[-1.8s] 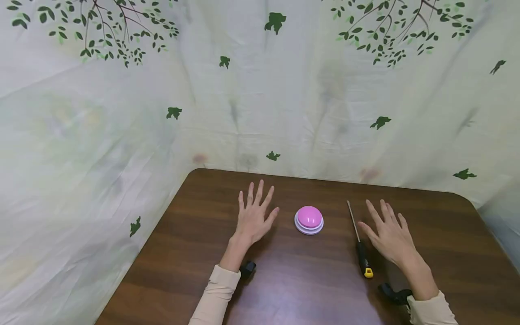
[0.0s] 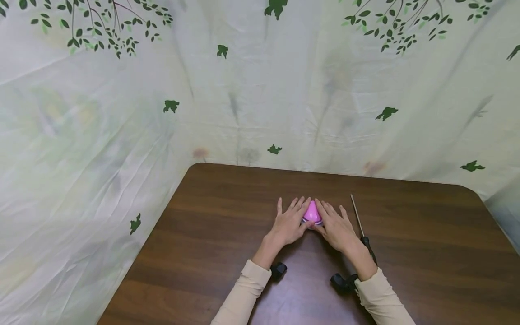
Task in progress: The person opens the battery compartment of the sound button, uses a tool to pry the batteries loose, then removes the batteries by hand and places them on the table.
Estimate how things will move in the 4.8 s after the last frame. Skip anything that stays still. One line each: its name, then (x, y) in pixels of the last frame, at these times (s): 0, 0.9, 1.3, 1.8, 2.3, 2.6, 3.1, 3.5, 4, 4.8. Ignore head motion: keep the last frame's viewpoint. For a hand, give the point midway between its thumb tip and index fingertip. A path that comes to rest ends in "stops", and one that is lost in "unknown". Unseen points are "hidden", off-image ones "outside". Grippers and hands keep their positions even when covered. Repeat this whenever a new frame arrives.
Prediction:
pink and white sound button: (312, 214) (309, 208) (312, 204) (316, 201) (316, 202) (318, 205) (318, 208) (318, 209) (316, 210) (316, 204)
left hand: (304, 210) (301, 201) (303, 198) (305, 198) (304, 195) (304, 196) (303, 195) stops
right hand: (307, 213) (302, 208) (307, 204) (312, 200) (316, 197) (320, 197) stops

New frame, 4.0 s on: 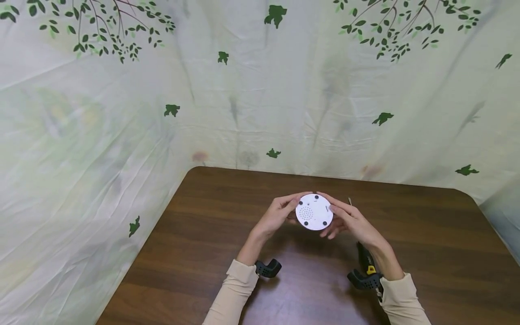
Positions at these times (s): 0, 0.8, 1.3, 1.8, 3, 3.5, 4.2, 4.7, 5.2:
white battery cover: (324, 209) (325, 207) (323, 208) (324, 216) (310, 211) (310, 214) (310, 224) stops
left hand: (298, 196) (299, 195) (297, 194) (301, 199) (299, 201) (299, 207) (301, 220) stops
right hand: (317, 201) (319, 201) (317, 203) (315, 210) (306, 206) (308, 213) (308, 222) (304, 223) (302, 227)

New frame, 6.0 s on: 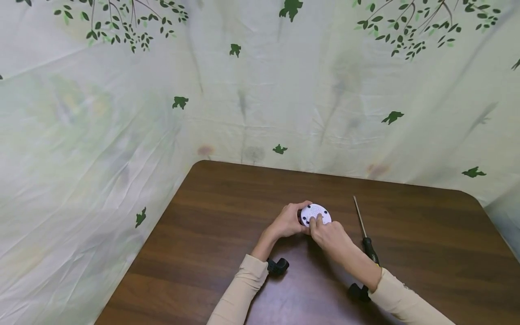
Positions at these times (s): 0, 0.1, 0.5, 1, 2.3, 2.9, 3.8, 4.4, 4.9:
white battery cover: (314, 221) (315, 221) (314, 223) (313, 223) (331, 218) (349, 197) (345, 197) stops
right hand: (306, 223) (309, 224) (308, 227) (307, 227) (322, 219) (341, 200) (339, 204) (356, 209) (365, 242)

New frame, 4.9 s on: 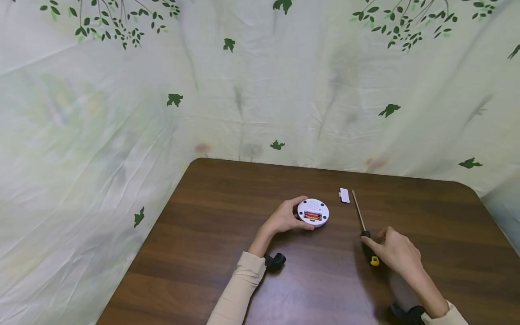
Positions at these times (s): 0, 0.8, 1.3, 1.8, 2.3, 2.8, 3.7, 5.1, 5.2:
black and yellow screwdriver: (365, 231) (371, 232) (394, 219) (391, 211) (382, 217) (378, 211) (381, 208) (385, 217) (384, 215)
right hand: (363, 236) (369, 245) (399, 228) (399, 220) (392, 213) (382, 205) (389, 203) (393, 212) (391, 208)

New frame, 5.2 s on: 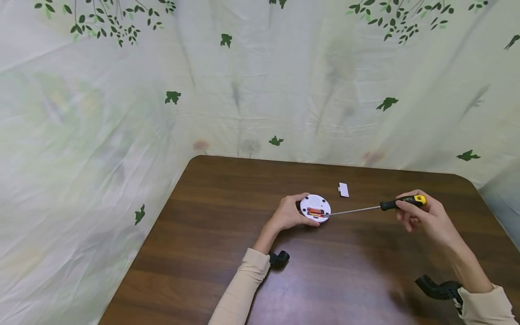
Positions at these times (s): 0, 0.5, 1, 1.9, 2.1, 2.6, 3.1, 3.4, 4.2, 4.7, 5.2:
black and yellow screwdriver: (381, 207) (381, 206) (380, 221) (397, 217) (407, 214) (403, 216) (383, 227) (377, 229) stops
right hand: (389, 202) (390, 201) (390, 223) (409, 222) (417, 220) (412, 224) (381, 242) (373, 246) (319, 211) (317, 210) (315, 208)

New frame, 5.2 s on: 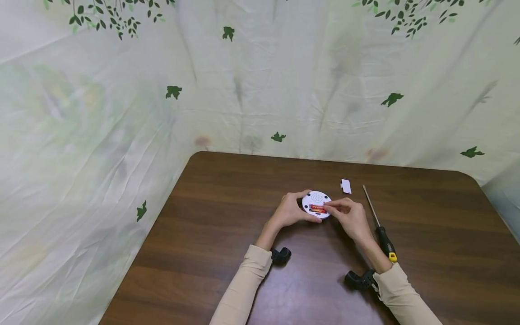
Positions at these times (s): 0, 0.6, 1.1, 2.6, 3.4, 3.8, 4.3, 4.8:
red battery: (318, 207) (319, 207) (320, 207) (426, 198) stops
right hand: (318, 206) (319, 207) (321, 207) (423, 201) (399, 196) (341, 202) (315, 210) (322, 208)

